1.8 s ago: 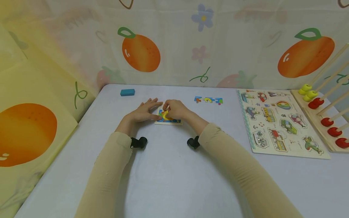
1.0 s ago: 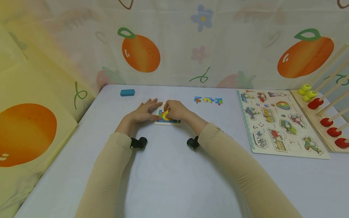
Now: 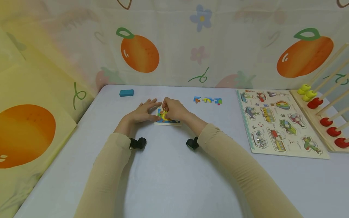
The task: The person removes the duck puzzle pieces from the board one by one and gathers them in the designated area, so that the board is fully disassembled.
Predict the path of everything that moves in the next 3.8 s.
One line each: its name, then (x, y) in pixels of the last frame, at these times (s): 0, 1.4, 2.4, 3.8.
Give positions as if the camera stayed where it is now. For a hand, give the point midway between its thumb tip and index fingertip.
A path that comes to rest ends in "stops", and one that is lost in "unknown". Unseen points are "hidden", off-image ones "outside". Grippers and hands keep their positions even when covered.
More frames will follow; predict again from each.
blue and yellow puzzle piece: (162, 112) (163, 108) (182, 103) (196, 107)
right hand: (162, 112) (163, 106) (180, 101) (195, 105)

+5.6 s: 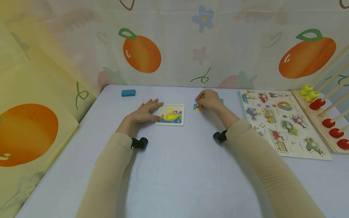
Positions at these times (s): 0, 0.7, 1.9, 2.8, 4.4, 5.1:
right hand: (194, 103) (182, 105) (169, 112) stops

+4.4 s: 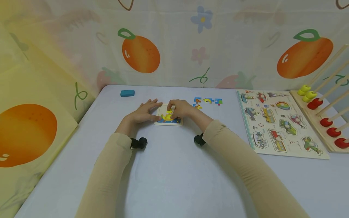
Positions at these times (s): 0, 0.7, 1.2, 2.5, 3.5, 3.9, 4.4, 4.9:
yellow duck body puzzle piece: (170, 113) (170, 112) (170, 112) (172, 108) (187, 104) (196, 103) (205, 103) (207, 106)
right hand: (166, 114) (166, 113) (167, 113) (169, 107) (185, 102) (194, 101) (202, 102) (204, 105)

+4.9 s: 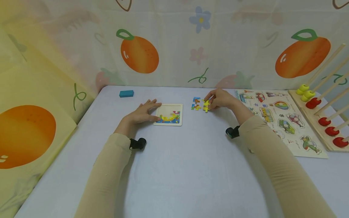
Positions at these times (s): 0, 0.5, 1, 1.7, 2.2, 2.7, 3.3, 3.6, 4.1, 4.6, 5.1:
right hand: (203, 105) (204, 107) (203, 106) (203, 106) (203, 104) (195, 104) (182, 107) (179, 109) (173, 111) (170, 114) (171, 115)

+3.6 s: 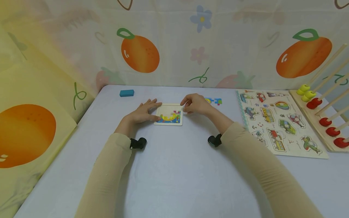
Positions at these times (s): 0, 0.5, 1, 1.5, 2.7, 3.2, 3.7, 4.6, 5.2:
right hand: (179, 108) (173, 111) (171, 114) (171, 115) (173, 115) (173, 115) (173, 114) (173, 111) (173, 111)

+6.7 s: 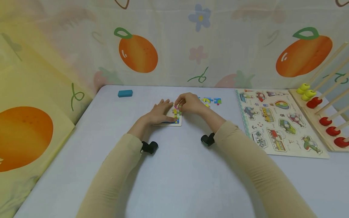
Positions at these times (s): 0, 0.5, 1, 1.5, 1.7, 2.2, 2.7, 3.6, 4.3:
pink, green and yellow puzzle piece: (177, 111) (189, 104) (202, 102) (213, 104) (215, 107) (217, 109) (217, 109) (217, 109) (215, 111)
right hand: (175, 108) (186, 102) (200, 102) (209, 104) (212, 105) (214, 107) (215, 108) (213, 105) (195, 104)

